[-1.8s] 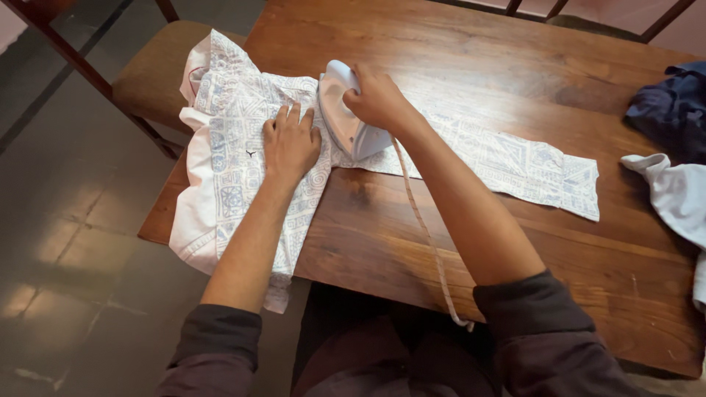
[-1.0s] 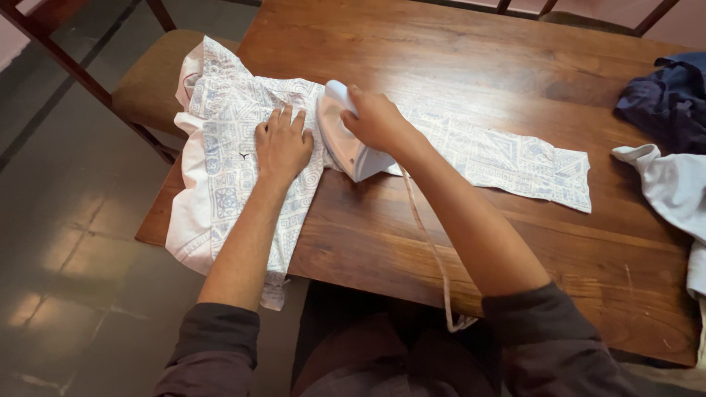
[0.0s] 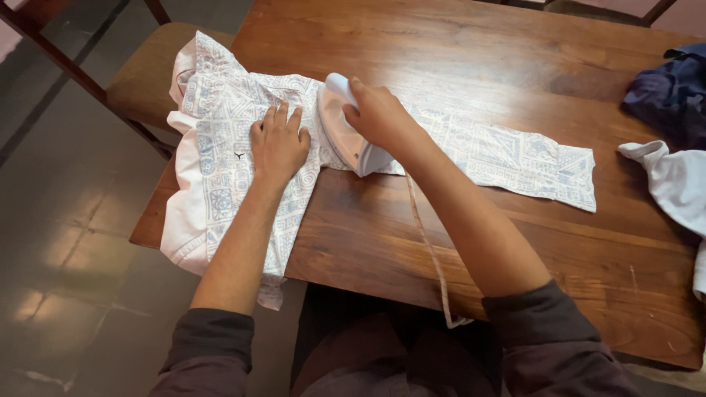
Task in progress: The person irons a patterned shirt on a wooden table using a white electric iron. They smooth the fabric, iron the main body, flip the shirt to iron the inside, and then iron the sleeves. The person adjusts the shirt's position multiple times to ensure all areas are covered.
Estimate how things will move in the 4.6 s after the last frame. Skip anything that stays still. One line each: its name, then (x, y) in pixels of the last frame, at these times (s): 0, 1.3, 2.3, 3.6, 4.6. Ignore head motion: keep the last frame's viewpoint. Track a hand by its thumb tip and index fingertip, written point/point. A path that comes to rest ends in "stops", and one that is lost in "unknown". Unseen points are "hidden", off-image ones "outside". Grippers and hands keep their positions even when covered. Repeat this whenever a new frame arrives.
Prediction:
white electric iron: (351, 126) (383, 128) (413, 151) (449, 161) (485, 167)
left hand: (303, 130)/(298, 107) (304, 131)/(298, 108) (335, 127)/(339, 112) (363, 143)/(359, 122) (365, 146)/(360, 123)
right hand: (347, 106)/(353, 76) (382, 108)/(395, 82) (415, 132)/(433, 104) (451, 142)/(478, 117) (491, 149)/(520, 127)

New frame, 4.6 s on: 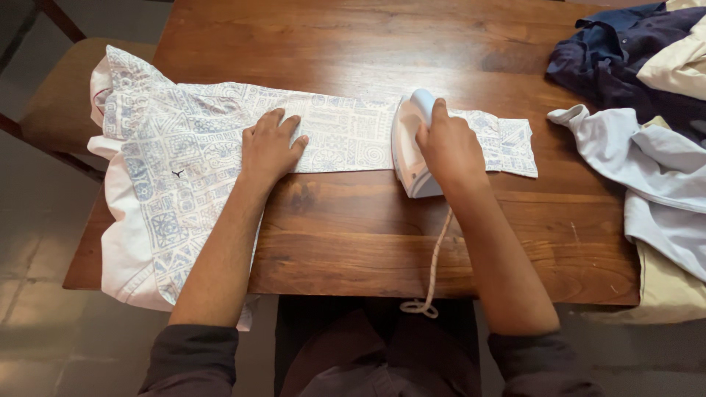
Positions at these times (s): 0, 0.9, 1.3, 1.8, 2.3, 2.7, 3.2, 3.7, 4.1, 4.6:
white electric iron: (419, 144) (458, 150) (470, 138) (482, 152) (497, 148) (528, 139) (552, 125) (573, 88) (599, 68) (613, 81)
left hand: (305, 140)/(297, 118) (305, 140)/(297, 119) (305, 140)/(297, 118) (304, 141)/(296, 118) (304, 142)/(297, 119) (304, 140)/(296, 118) (303, 141)/(295, 118) (302, 142)/(293, 119) (300, 144)/(292, 121) (286, 117)/(279, 101)
right hand: (422, 126)/(445, 102) (464, 132)/(487, 111) (474, 120)/(495, 104) (489, 136)/(509, 122) (506, 132)/(532, 112) (537, 121)/(559, 111) (564, 106)/(586, 97) (586, 92)/(624, 70) (584, 93)/(622, 87) (562, 122)/(611, 111)

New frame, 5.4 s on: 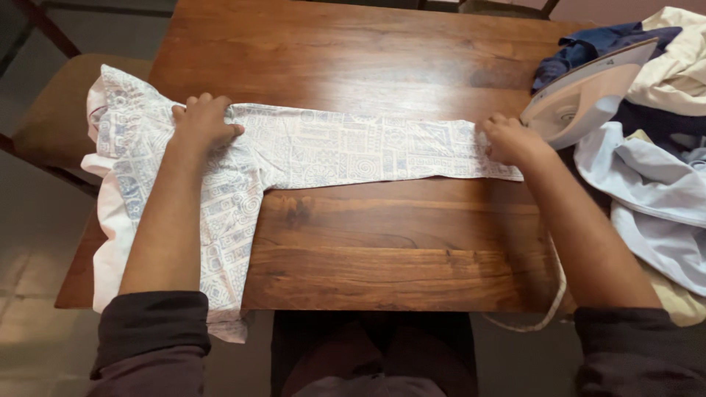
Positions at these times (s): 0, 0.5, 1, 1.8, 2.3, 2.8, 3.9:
white electric iron: (580, 99) (580, 99) (580, 99) (580, 99) (580, 99) (568, 94) (428, 172)
white and blue patterned shirt: (226, 169) (218, 150) (194, 65) (239, 158) stops
left hand: (241, 131)/(228, 107) (186, 91)/(170, 77) (141, 34)/(145, 21) (190, 190)/(199, 184) (217, 187)/(213, 187) (208, 184)/(217, 171) (197, 183)/(207, 167)
right hand: (491, 152)/(482, 127) (470, 147)/(471, 129) (461, 74)/(465, 56) (493, 174)/(486, 168) (547, 155)/(547, 144) (558, 119)/(587, 104) (436, 168)/(418, 141)

